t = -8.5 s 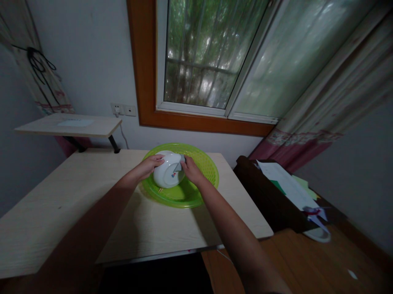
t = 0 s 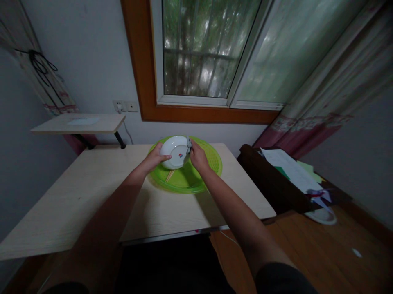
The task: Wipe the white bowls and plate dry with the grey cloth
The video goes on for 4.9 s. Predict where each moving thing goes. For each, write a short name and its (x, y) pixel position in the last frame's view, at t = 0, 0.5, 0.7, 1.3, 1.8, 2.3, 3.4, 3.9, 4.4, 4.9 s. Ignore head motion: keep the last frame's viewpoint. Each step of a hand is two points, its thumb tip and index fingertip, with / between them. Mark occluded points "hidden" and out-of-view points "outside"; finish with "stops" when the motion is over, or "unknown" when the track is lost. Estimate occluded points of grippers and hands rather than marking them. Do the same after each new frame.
grey cloth: (189, 145) (176, 144) (188, 145) (179, 144) (188, 147) (187, 145) (185, 144) (183, 143) (178, 143) (192, 146)
right hand: (191, 149)/(187, 136) (182, 152)/(174, 140) (190, 148)/(187, 136) (185, 152)/(177, 139) (184, 149)/(189, 139) (185, 149)/(185, 138) (187, 147)/(185, 137) (183, 149)/(180, 138) (180, 152)/(176, 139) (191, 145)/(189, 139)

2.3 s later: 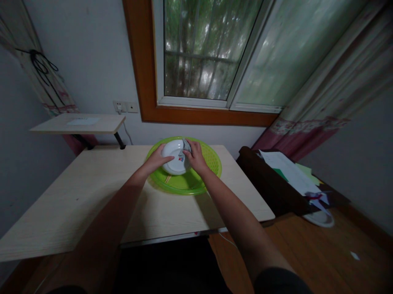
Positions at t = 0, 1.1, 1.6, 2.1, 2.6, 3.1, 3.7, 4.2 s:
grey cloth: (187, 147) (185, 145) (183, 145) (178, 144) (191, 147) (174, 144) (183, 144) (183, 144)
right hand: (185, 150)/(185, 139) (187, 149)/(185, 138) (183, 150)/(180, 140) (180, 153)/(176, 141) (191, 147)/(189, 141) (177, 156)/(170, 144) (184, 150)/(182, 138) (184, 150)/(182, 139)

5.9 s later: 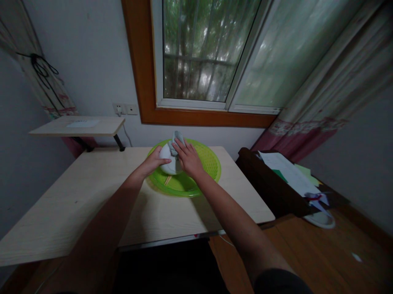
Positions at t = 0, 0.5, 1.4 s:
grey cloth: (176, 143) (183, 146) (186, 148)
right hand: (180, 156)/(173, 144) (184, 151)/(183, 139) (188, 151)/(185, 141)

